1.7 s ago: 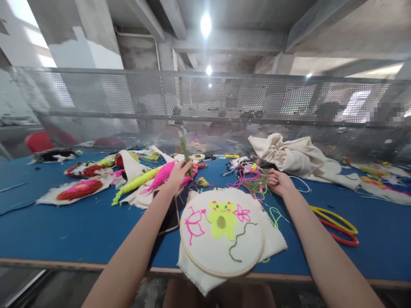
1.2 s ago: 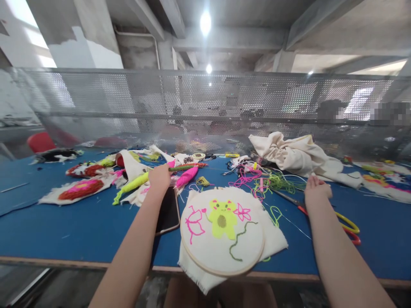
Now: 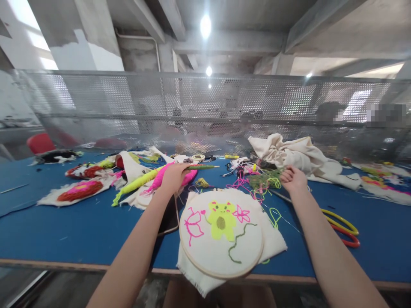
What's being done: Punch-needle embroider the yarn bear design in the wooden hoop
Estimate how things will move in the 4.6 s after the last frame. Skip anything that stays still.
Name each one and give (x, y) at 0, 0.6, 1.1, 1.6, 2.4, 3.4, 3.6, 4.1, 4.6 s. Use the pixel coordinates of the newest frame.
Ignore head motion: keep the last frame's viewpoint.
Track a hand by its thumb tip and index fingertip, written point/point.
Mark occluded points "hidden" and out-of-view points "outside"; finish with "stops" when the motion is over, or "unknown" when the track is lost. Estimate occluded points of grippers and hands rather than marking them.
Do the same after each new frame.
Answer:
green yarn spool on a stick: (200, 168) (206, 170) (216, 175) (194, 151) (176, 159) (188, 168) (201, 165) (214, 177) (195, 154)
loose tangle of green yarn: (264, 181) (259, 174) (245, 183) (237, 187) (245, 185) (282, 186) (273, 183) (240, 186) (239, 188)
left hand: (189, 170)/(192, 167) (196, 172)/(197, 169) (203, 178)/(206, 175) (196, 163)/(199, 165) (179, 160)/(184, 159) (178, 170)/(179, 170) (193, 170)/(195, 168) (202, 179)/(205, 179) (198, 165)/(200, 166)
right hand: (286, 162)/(281, 163) (263, 165)/(257, 164) (251, 167)/(254, 173) (240, 175)/(242, 181) (249, 174)/(254, 178) (318, 167)/(314, 166) (283, 162)/(281, 160) (238, 176)/(241, 181) (240, 176)/(241, 178)

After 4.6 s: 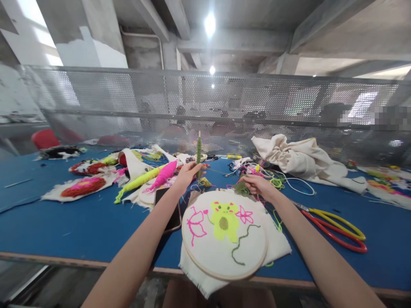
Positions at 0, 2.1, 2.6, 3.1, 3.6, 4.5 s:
green yarn spool on a stick: (198, 153) hidden hidden hidden (169, 165) hidden
loose tangle of green yarn: (242, 188) (275, 186) stops
red and yellow handled scissors: (326, 224) (304, 186) (227, 192) (244, 187) (341, 217) (356, 221)
right hand: (243, 176)/(244, 178) (286, 183)/(287, 187) (221, 201)/(234, 185) (246, 190)/(255, 185) (338, 213)/(352, 222) (262, 179)/(269, 183)

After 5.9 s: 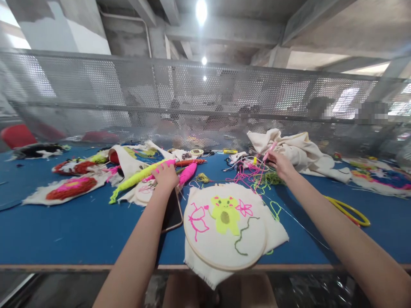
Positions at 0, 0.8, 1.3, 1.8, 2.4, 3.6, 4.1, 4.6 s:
pink punch needle: (269, 152) (273, 183) (311, 158) (277, 187) (271, 189) (279, 194) stops
thin threader wire: (306, 229) (306, 229) (306, 229) (306, 229) (306, 231) (285, 137) (199, 161) (204, 175)
left hand: (176, 173)/(172, 167) (220, 185)/(221, 180) (263, 190)/(263, 186) (256, 179)/(256, 184) (239, 167)/(244, 171) (279, 145)/(286, 153) (184, 148)/(183, 155) (196, 165)/(192, 170)
right hand: (267, 151)/(263, 158) (278, 179)/(278, 180) (308, 162)/(308, 163) (280, 190)/(283, 193) (271, 197)/(273, 200) (295, 123)/(294, 128) (215, 172)/(213, 168) (213, 179)/(212, 182)

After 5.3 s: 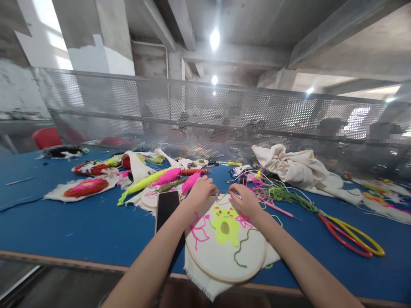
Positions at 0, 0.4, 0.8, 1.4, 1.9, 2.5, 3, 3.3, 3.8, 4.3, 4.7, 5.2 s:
thin threader wire: (223, 192) (225, 195) (230, 193) (234, 192) (234, 192) (228, 190) (231, 186) (232, 186) (229, 186) (232, 184) (230, 185) (228, 187)
left hand: (217, 191)/(215, 195) (226, 195)/(224, 199) (228, 198)/(226, 201) (228, 198)/(226, 202) (228, 197)/(226, 200) (225, 189)/(225, 192) (224, 187)/(226, 189) (225, 187)/(226, 191) (222, 184)/(226, 187) (224, 188)/(226, 189) stops
right hand: (232, 192)/(229, 194) (228, 195)/(226, 197) (235, 190)/(234, 192) (242, 187)/(240, 189) (243, 191)/(241, 191) (229, 196)/(230, 195) (234, 189)/(234, 191) (237, 188)/(236, 190) (233, 194)/(233, 196) (237, 189)/(235, 190) (235, 191)/(237, 194) (232, 194)/(230, 196)

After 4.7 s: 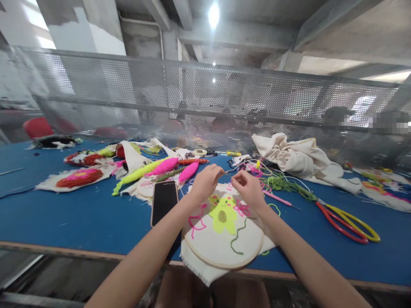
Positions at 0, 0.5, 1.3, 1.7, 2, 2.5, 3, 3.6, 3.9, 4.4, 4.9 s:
right hand: (233, 180)/(234, 183) (229, 184)/(227, 186) (229, 185)/(226, 188) (234, 179)/(232, 181) (229, 184)/(226, 186) (231, 184)/(229, 187) (235, 179)/(235, 181) (237, 176)/(236, 178) (231, 184)/(229, 187) (237, 177)/(236, 179) (230, 187)/(229, 190)

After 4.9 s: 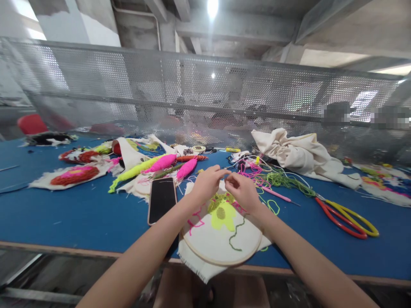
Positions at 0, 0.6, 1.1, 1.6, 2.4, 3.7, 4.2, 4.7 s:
right hand: (229, 184)/(228, 187) (232, 178)/(232, 181) (234, 174)/(233, 175) (230, 179)/(229, 181) (234, 175)/(232, 177) (231, 178)/(230, 182) (234, 175)/(233, 178) (231, 177)/(230, 180)

